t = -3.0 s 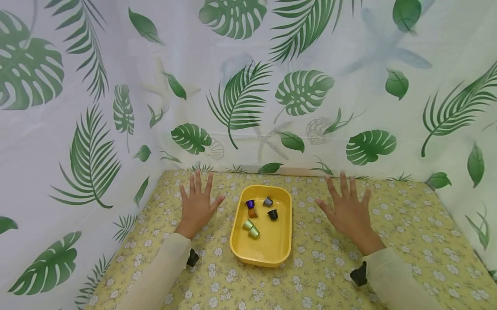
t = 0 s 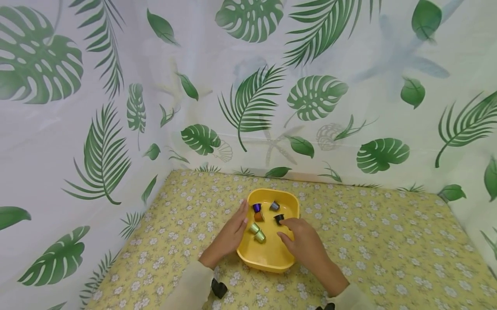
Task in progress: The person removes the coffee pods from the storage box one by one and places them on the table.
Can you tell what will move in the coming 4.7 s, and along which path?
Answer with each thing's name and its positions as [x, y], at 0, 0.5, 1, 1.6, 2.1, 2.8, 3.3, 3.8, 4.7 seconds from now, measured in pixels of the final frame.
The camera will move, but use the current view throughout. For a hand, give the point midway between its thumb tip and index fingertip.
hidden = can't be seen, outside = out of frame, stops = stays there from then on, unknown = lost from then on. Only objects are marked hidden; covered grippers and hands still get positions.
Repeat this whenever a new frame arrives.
right hand: [283, 223] [276, 223] [272, 225] [267, 226] [264, 228] [263, 230] [264, 231] [265, 230] [268, 228]

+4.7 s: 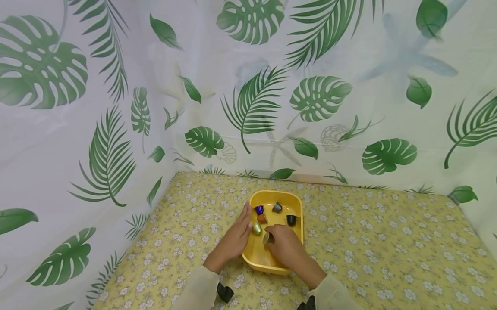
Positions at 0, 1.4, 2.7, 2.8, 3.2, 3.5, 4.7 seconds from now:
light green coffee pod: [267, 239] [282, 235] [297, 228] [297, 228] [302, 226] [306, 225] [318, 218]
right hand: [271, 231] [284, 229] [299, 222] [300, 221] [304, 219] [308, 218] [318, 213]

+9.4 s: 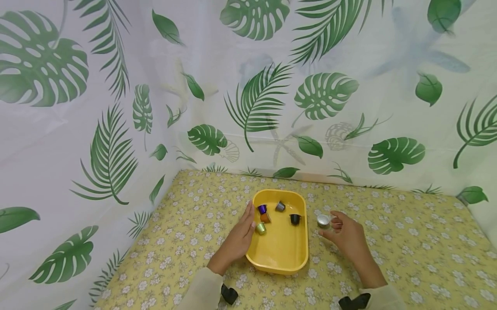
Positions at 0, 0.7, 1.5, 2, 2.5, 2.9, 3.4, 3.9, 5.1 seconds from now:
right hand: [326, 216] [322, 211] [315, 208] [307, 207] [297, 209] [289, 212] [280, 214] [276, 215] [267, 221]

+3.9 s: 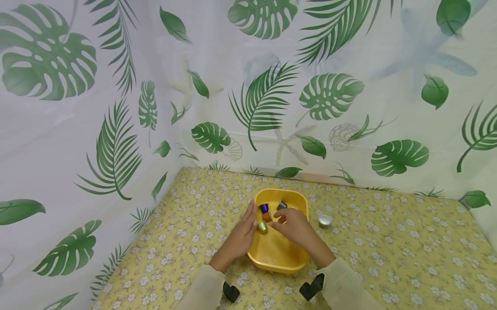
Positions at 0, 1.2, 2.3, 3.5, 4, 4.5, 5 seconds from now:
right hand: [278, 215] [268, 220] stops

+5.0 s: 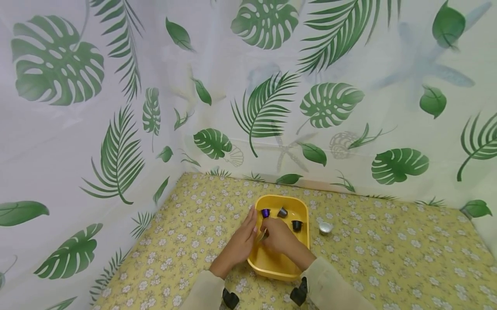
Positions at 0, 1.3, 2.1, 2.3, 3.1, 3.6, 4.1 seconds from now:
light green coffee pod: [264, 234] [269, 237] [275, 237] [277, 236] [288, 237] [298, 236] [306, 236]
right hand: [268, 229] [274, 231] [278, 231] [280, 230] [291, 231] [300, 230] [307, 229]

